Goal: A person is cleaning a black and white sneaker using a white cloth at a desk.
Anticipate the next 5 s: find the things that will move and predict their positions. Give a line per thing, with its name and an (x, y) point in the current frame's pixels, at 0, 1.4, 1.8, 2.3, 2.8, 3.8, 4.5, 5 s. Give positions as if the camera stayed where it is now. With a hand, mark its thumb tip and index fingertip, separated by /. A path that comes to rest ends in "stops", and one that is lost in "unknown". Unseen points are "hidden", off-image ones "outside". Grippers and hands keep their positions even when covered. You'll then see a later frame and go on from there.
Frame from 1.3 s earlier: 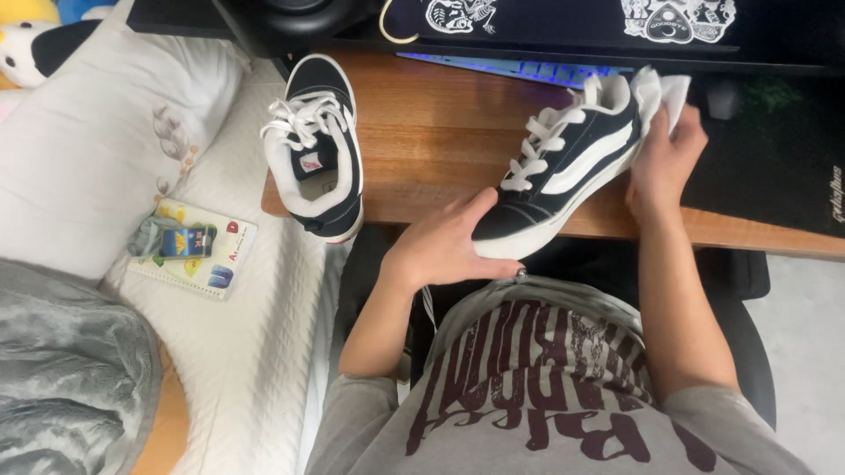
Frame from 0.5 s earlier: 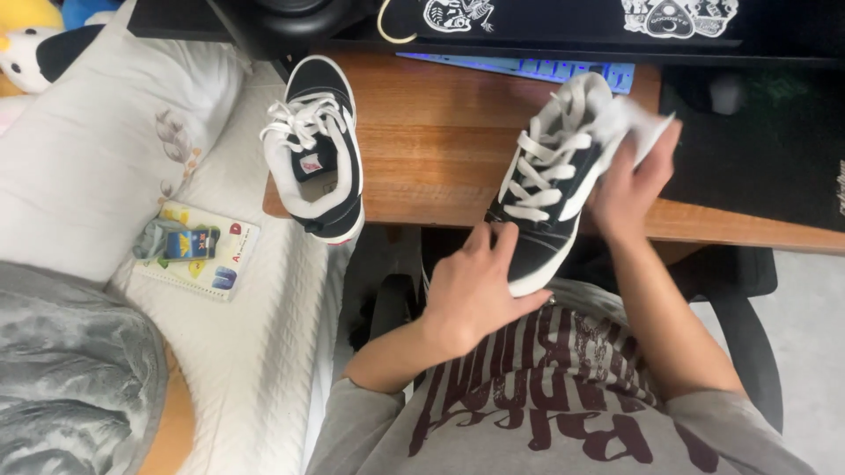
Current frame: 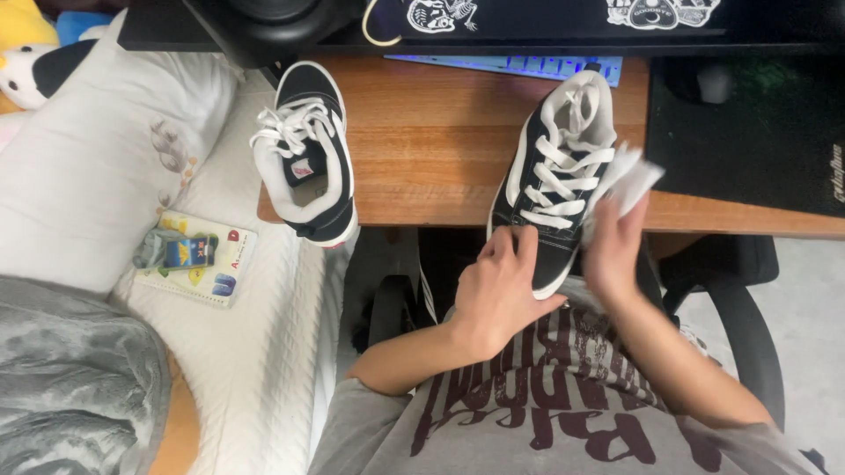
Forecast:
black and white sneaker: (554, 182) (515, 192) (503, 187) (492, 202) (487, 205) (501, 182) (492, 178) (499, 179)
white cloth: (626, 179) (549, 136) (473, 95) (507, 118) (432, 88) (514, 114) (593, 174) (537, 127)
left hand: (563, 304)/(518, 238) (534, 176)/(483, 175) (513, 165)/(465, 184) (473, 185)/(441, 211) (461, 185)/(435, 211) (484, 154)/(471, 183) (480, 145)/(469, 178) (477, 147)/(470, 181)
right hand: (599, 197)/(639, 170) (535, 159)/(522, 159) (474, 114)/(468, 117) (498, 145)/(488, 154) (441, 107)/(434, 119) (517, 146)/(499, 156) (601, 198)/(595, 194) (535, 154)/(524, 166)

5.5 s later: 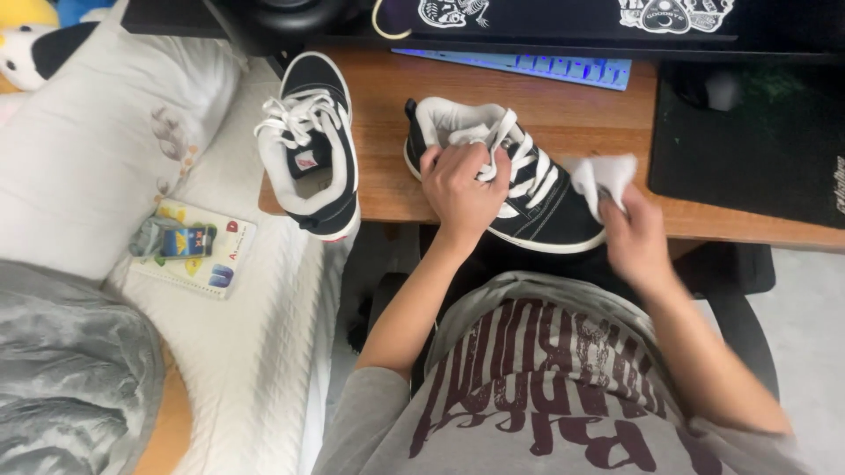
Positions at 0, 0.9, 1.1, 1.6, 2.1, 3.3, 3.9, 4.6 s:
white cloth: (602, 179) (564, 228) (519, 240) (602, 183) (526, 117) (435, 96) (617, 157) (583, 185)
left hand: (496, 146)/(486, 178) (492, 144)/(486, 175) (494, 142)/(484, 172) (524, 170)/(488, 161) (501, 238)/(483, 162) (501, 228)/(485, 166) (513, 223)/(486, 162) (504, 232)/(490, 168)
right hand: (605, 206)/(599, 197) (574, 239)/(559, 219) (518, 245)/(497, 236) (606, 198)/(600, 200) (521, 142)/(505, 139) (454, 108)/(450, 96) (615, 179)/(609, 185) (610, 204)/(578, 163)

